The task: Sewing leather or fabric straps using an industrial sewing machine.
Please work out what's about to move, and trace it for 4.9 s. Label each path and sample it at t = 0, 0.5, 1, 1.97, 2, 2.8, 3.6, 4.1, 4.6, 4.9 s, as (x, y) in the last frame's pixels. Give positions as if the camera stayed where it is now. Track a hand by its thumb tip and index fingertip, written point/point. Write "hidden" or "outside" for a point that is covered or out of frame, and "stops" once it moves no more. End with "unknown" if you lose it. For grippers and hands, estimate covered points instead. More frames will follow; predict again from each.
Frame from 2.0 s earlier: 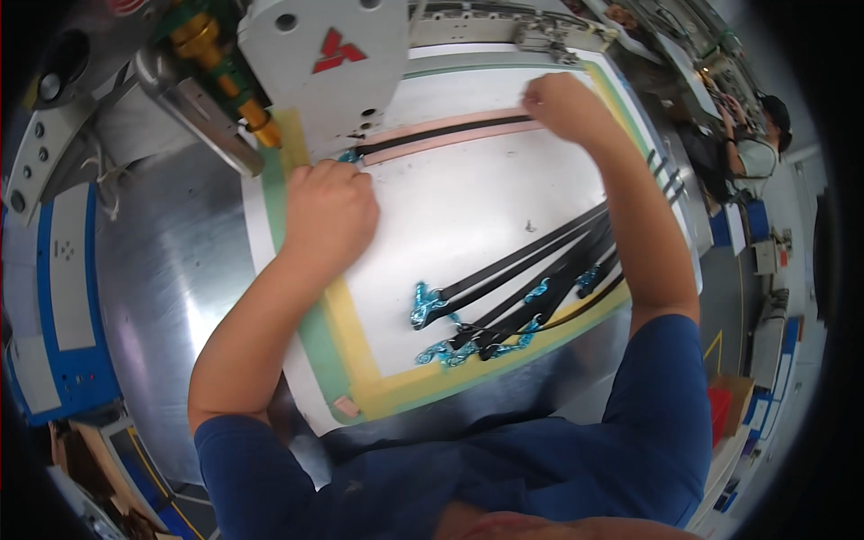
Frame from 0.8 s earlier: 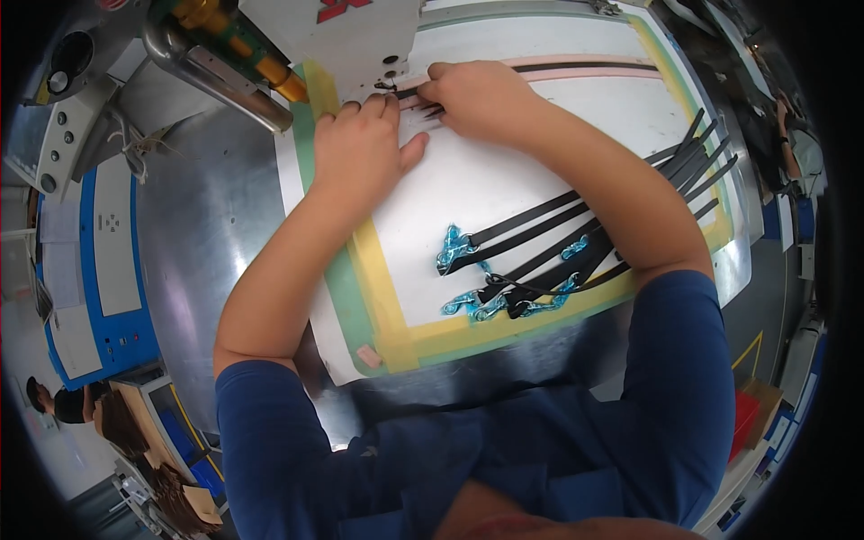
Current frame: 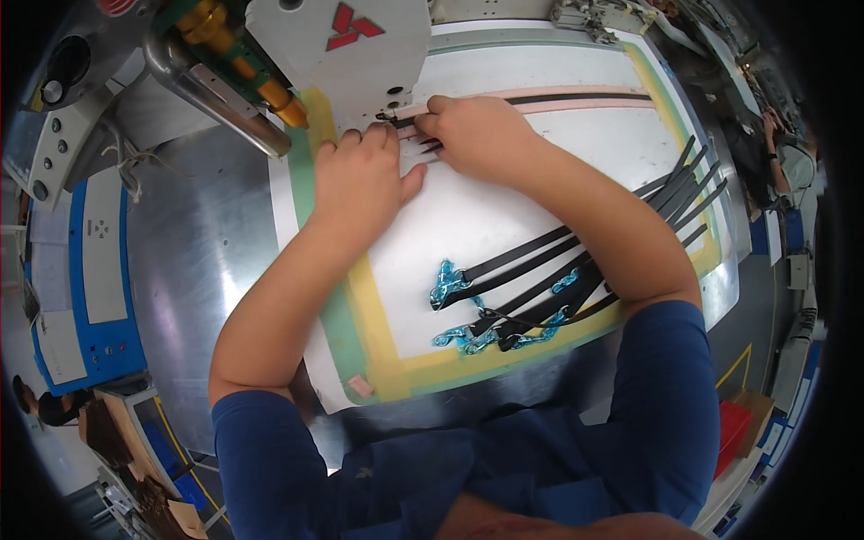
black strap with blue clasp: (521, 100) (520, 99) (525, 99) (546, 95) (548, 94) (511, 99) (516, 97) (526, 97) (539, 96) (508, 102)
black thread snips: (432, 146) (432, 145) (425, 141) (474, 119) (472, 119) (542, 110) hidden hidden (603, 109) (604, 112)
left hand: (414, 172)/(388, 136) (416, 169)/(388, 138) (418, 161)/(393, 139) (411, 159)/(394, 123) (412, 159)/(395, 122) (450, 155)/(417, 113) (490, 142)/(454, 112) (514, 141)/(483, 104) (548, 135)/(517, 95) (570, 135)/(540, 93)
right hand: (442, 145)/(435, 136) (441, 147)/(437, 136) (438, 153)/(436, 135) (481, 126)/(467, 116) (480, 125)/(467, 115) (556, 112)/(542, 106) (606, 109)/(595, 106) (616, 116)/(606, 111) stops

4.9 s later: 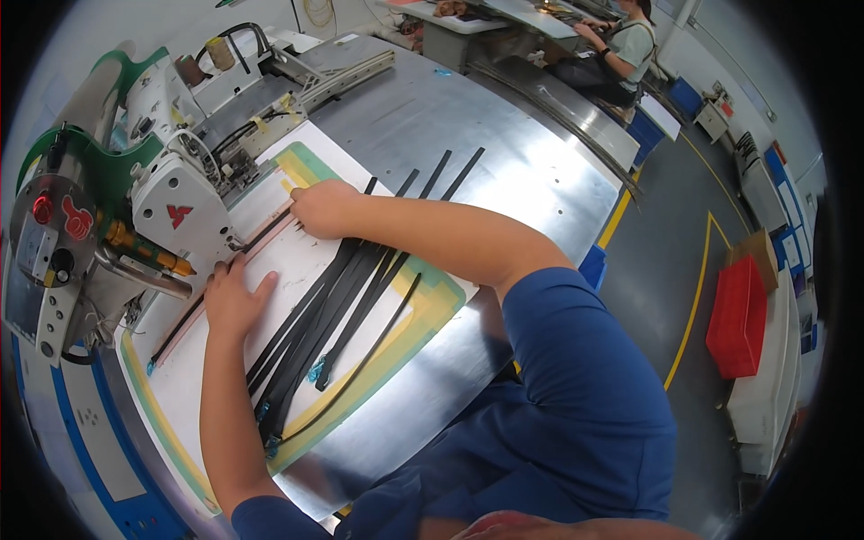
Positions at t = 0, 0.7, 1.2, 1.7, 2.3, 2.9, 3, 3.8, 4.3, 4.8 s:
black strap with blue clasp: (205, 296) (217, 280) (217, 280) (208, 288) (226, 270) (224, 275) (223, 278) (232, 262) (250, 264) (261, 252)
black thread snips: (300, 225) (304, 228) (308, 230) (309, 224) (317, 195) (314, 197) (319, 202) hidden hidden hidden
bunch of black straps with blue clasps: (319, 316) (319, 316) (319, 316) (319, 316) (319, 316) (319, 316) (319, 316) (338, 325) (331, 332) (331, 332)
left hand: (270, 277)/(240, 256) (299, 261)/(262, 235) (302, 261)/(262, 237) (247, 300)/(212, 284) (183, 363)/(163, 345) (184, 359)/(162, 344) (184, 359)/(161, 343) (197, 345)/(172, 330) (229, 332)/(205, 310) (241, 322)/(215, 297)
right hand: (309, 219)/(309, 216) (311, 231)/(302, 217) (314, 229)/(302, 216) (314, 226)/(298, 212) (320, 199)/(313, 185) (313, 200)/(309, 185) (317, 209)/(312, 195) (366, 333)/(352, 323) (260, 302)/(258, 297) (248, 282)/(239, 280)

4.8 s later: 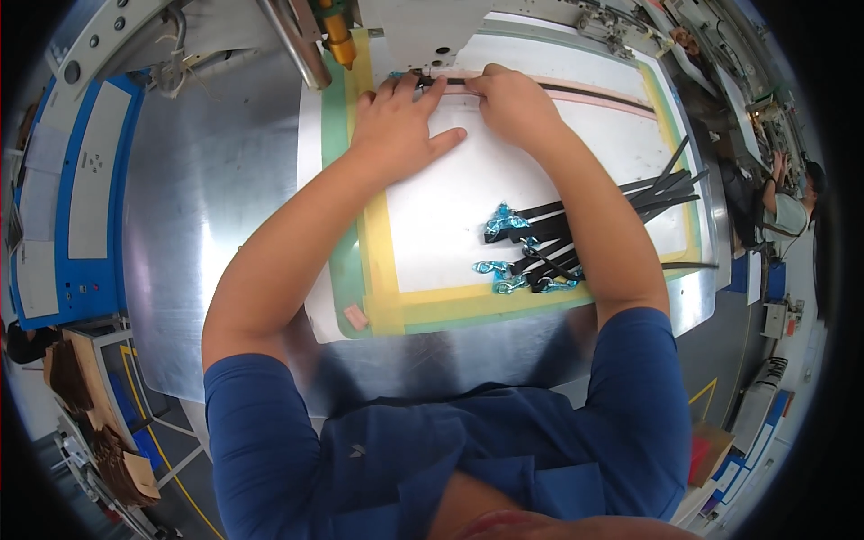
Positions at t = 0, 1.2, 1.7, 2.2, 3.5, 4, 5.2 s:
left hand: (449, 132)/(434, 80) (425, 124)/(410, 81) (430, 123)/(410, 82) (430, 121)/(410, 83) (419, 116)/(414, 82) (451, 119)/(437, 82) (522, 117)/(493, 82)
right hand: (490, 99)/(472, 89) (471, 106)/(454, 87) (473, 105)/(454, 82) (473, 102)/(452, 80) (489, 99)/(470, 86) (504, 101)/(487, 84) (587, 106)/(564, 93)

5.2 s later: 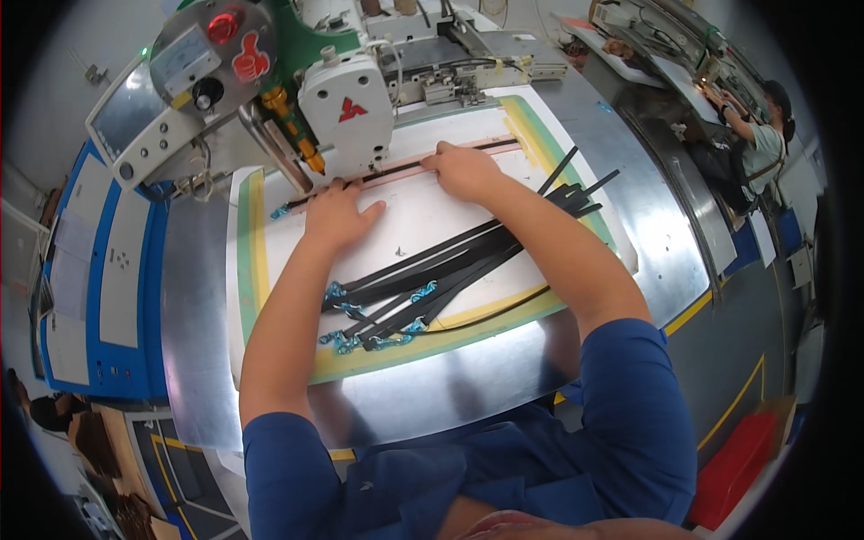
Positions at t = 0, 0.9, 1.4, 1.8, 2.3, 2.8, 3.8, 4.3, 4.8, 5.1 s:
black strap with blue clasp: (402, 167) (397, 166) (384, 172) (389, 170) (397, 164) (385, 168) (361, 231) (362, 271) (415, 212) (675, 137)
black thread snips: hidden hidden hidden (505, 157) (503, 165) (517, 172) (518, 169) (471, 161) (555, 127) (783, 139)
left hand: (379, 207)/(357, 185) (427, 201)/(397, 173) (455, 187)/(424, 163) (472, 183)/(442, 159) (483, 179)/(455, 149) (452, 185)/(430, 161) (240, 304)/(243, 334) (251, 363)/(261, 386) (262, 325)/(260, 327) (335, 287)/(328, 272)
right hand: (446, 171)/(428, 167) (483, 159)/(465, 154) (511, 151)/(493, 147) (510, 156)/(492, 146) (508, 165)/(492, 152) (517, 171)/(504, 160) (518, 177)/(511, 157) (485, 167)/(471, 160) (539, 137)/(539, 135) (786, 118)/(779, 114)

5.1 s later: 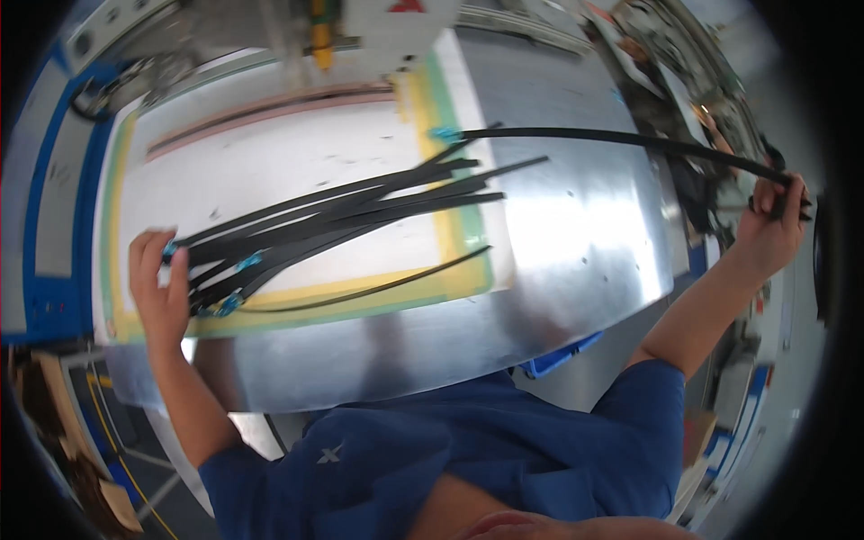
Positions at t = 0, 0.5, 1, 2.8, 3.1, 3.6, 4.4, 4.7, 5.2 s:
black strap with blue clasp: (635, 139) (733, 290) (645, 330) hidden hidden hidden hidden hidden hidden
black strap with blue clasp: hidden hidden hidden (295, 202) (269, 189) (278, 139) (296, 115) stops
black thread snips: (783, 208) (771, 302) hidden (251, 224) (226, 197) (248, 145) (246, 138) stops
left hand: (173, 252)/(169, 235) (154, 246)/(153, 230) (161, 243)/(157, 227) (221, 262)/(227, 238) (205, 227)/(203, 221) (226, 161)/(221, 137) (203, 152)/(214, 136) (200, 154)/(214, 138) (196, 156)/(212, 139)
right hand: (796, 187)/(789, 178) (770, 283)/(769, 288) (703, 336)/(701, 341) (254, 247)/(254, 229) (217, 223)/(221, 201) (250, 152)/(245, 143) (253, 129)/(236, 132) (257, 133)/(236, 131) (249, 131)/(230, 137)

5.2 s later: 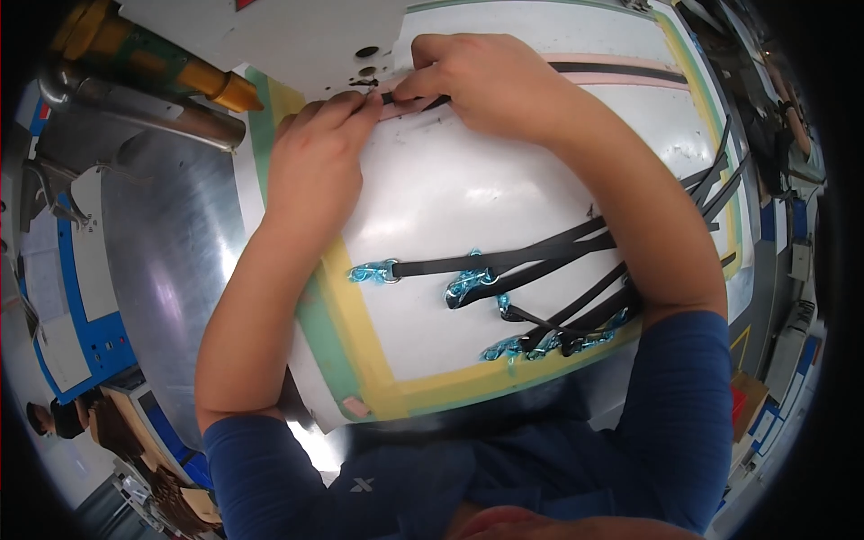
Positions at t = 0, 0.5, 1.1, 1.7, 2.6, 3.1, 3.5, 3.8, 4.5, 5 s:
black strap with blue clasp: (556, 66) (584, 67) (512, 71) (533, 69) (537, 68) (538, 66) (536, 71) (534, 71) (567, 69) (576, 66)
black thread snips: (437, 101) hidden hidden (685, 90) (446, 116) (440, 116) (439, 120) (438, 124) (402, 130) (393, 117)
left hand: (344, 133)/(374, 101) (348, 135)/(379, 97) (337, 137)/(372, 93) (343, 141)/(370, 95) (388, 152)/(374, 99) (385, 150)/(367, 101) (386, 156)/(367, 105) (387, 156)/(366, 105) (377, 147)/(357, 104) (379, 137)/(357, 98)
right hand: (454, 89)/(411, 97) (406, 87)/(423, 58) (635, 71)/(656, 54) (681, 91)/(676, 80) (454, 119)/(437, 100) (447, 117)/(431, 101) (444, 120)/(430, 103) (445, 123)/(430, 105) (424, 123)/(425, 123) (419, 120)/(410, 115)

